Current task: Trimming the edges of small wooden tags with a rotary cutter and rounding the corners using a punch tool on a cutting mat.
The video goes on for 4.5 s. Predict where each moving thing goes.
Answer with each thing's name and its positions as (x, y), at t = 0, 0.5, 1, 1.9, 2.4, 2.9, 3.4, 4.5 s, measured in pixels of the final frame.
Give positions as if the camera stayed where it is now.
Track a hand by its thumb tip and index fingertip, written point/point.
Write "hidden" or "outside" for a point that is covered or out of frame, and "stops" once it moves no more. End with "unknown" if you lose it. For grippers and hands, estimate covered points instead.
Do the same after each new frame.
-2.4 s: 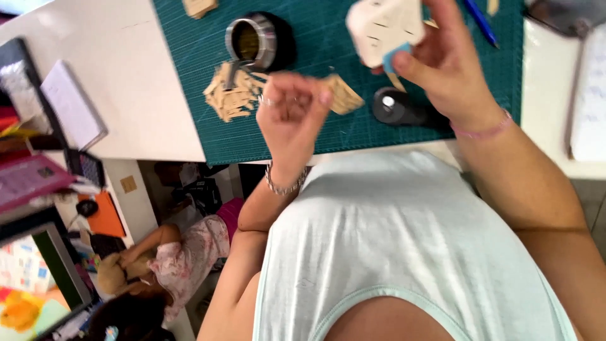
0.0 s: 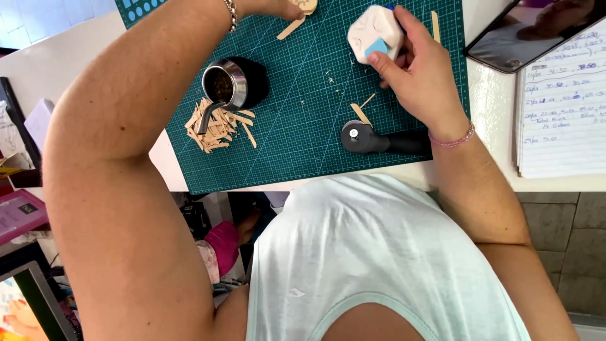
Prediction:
white corner punch with blue button: (375, 35) (366, 18) hidden hidden hidden hidden hidden hidden
black rotary cutter: (381, 141) (381, 141) (379, 141) (468, 123) stops
small printed wooden tag: hidden hidden hidden (291, 176) (274, 186) (268, 196) (248, 206) (276, 182)
right hand: (373, 56)/(397, 7) (379, 51)/(387, 17) (375, 159)/(379, 126) (350, 145)/(380, 87) (306, 143)/(322, 73) (248, 168)/(229, 136) (219, 179)/(202, 140) (244, 144)/(243, 137)

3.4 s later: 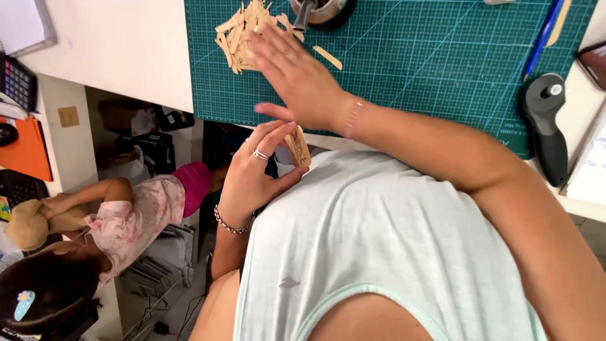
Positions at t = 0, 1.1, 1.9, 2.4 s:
black rotary cutter: (546, 128) (546, 128) (546, 128) (548, 114)
small printed wooden tag: (297, 147) (347, 128) (422, 114) (475, 66)
left hand: (307, 163)/(295, 124) (352, 143)/(350, 103) (417, 129)/(436, 90) (462, 94)/(491, 41)
right hand: (254, 107)/(249, 50) (303, 73)/(306, 63) (460, 63)/(461, 51) (549, 124)/(579, 107)

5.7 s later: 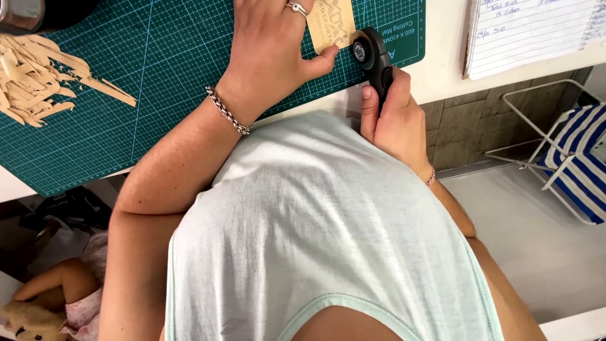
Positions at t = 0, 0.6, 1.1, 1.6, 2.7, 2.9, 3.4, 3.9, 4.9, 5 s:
black rotary cutter: (376, 64) (375, 62) (378, 58) (376, 58) (374, 56) (374, 47) (370, 26) outside (378, 9) (381, 5)
small printed wooden tag: hidden (331, 24) hidden hidden (331, 5) (331, 3) (328, 7) (326, 14) (329, 39) (335, 39)
right hand: (369, 90)/(387, 73) (370, 89)/(387, 72) (373, 86)/(390, 72) (366, 85)/(391, 69) (363, 85)/(397, 81) (364, 79)/(396, 77) (358, 58)/(390, 58) (360, 19)/(395, 14) (369, 26)/(389, 18) (372, 21)/(393, 12)

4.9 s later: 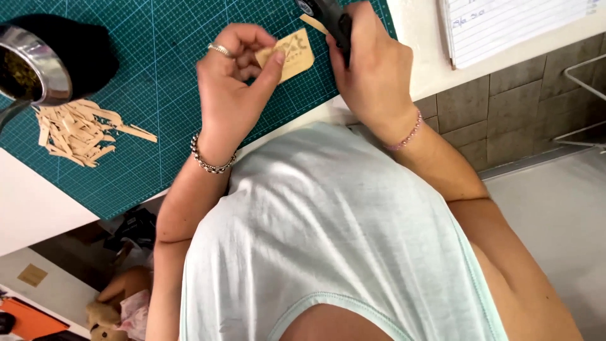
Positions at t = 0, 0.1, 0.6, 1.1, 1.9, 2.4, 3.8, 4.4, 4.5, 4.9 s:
black rotary cutter: (331, 19) (333, 15) (379, 29) (393, 39) (358, 57) (353, 61) stops
small printed wooden tag: (287, 56) (294, 55) (297, 46) (305, 44) (303, 30) (301, 33) stops
left hand: (281, 53)/(273, 47) (283, 54)/(269, 58) (303, 72)/(274, 31) (312, 65)/(283, 32) (305, 52)/(281, 4) (305, 53)/(279, 10) (304, 53)/(278, 10) (302, 52)/(275, 15) stops
right hand: (334, 35)/(350, 24) (335, 30)/(352, 17) (356, 38)/(386, 33) (381, 68)/(394, 60) (353, 85)/(371, 63) (348, 88)/(367, 65) (345, 87)/(365, 66) (343, 87)/(363, 67) (343, 87)/(362, 68) (343, 88)/(367, 82)

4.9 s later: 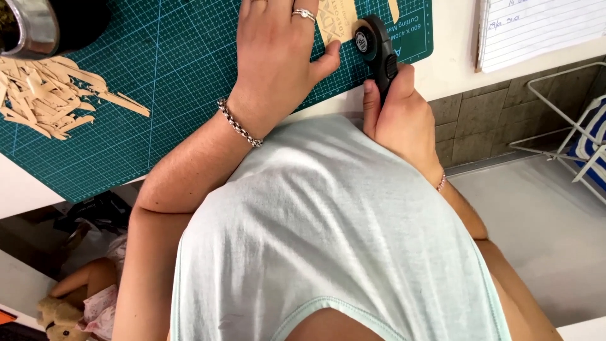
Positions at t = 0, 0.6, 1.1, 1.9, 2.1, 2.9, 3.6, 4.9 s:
black rotary cutter: (380, 55) (384, 65) (374, 72) (361, 26) (345, 24) (320, 39) stops
small printed wooden tag: (337, 19) (342, 6) outside (334, 13) (312, 30) (224, 29) outside (149, 12)
left hand: (333, 35)/outside (333, 23)/outside (335, 21)/outside (332, 38)/outside (310, 37)/(302, 20) (200, 16)/(178, 0) outside (171, 5)/outside
right hand: (370, 81)/(392, 78) (370, 87)/(399, 86) (363, 69)/(395, 73) (401, 42)/outside (389, 44)/outside outside outside outside

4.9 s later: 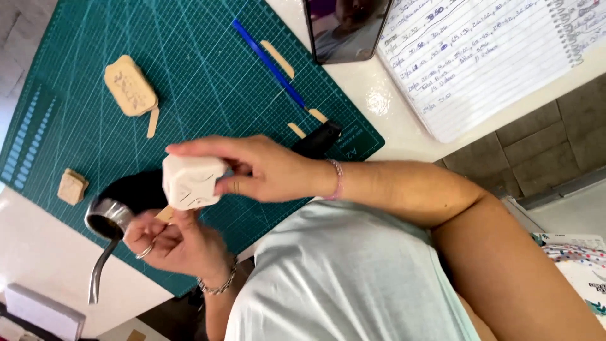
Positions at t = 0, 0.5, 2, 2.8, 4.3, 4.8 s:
white corner punch with blue button: (194, 181) (193, 150) (195, 143) (192, 148) (199, 152) (196, 130)
small printed wooden tag: (168, 214) hidden (212, 181) (157, 188) (169, 193) (188, 168)
left hand: (177, 207)/(151, 214) (182, 186)/(163, 197) (196, 177)/(169, 179) (172, 181)/(154, 201) (186, 179)/(157, 190) (183, 166)/(164, 182)
right hand: (211, 189)/(177, 146) (212, 171)/(190, 116) (216, 151)/(196, 111) (214, 165)/(187, 115) (218, 161)/(195, 117) (217, 151)/(199, 95)

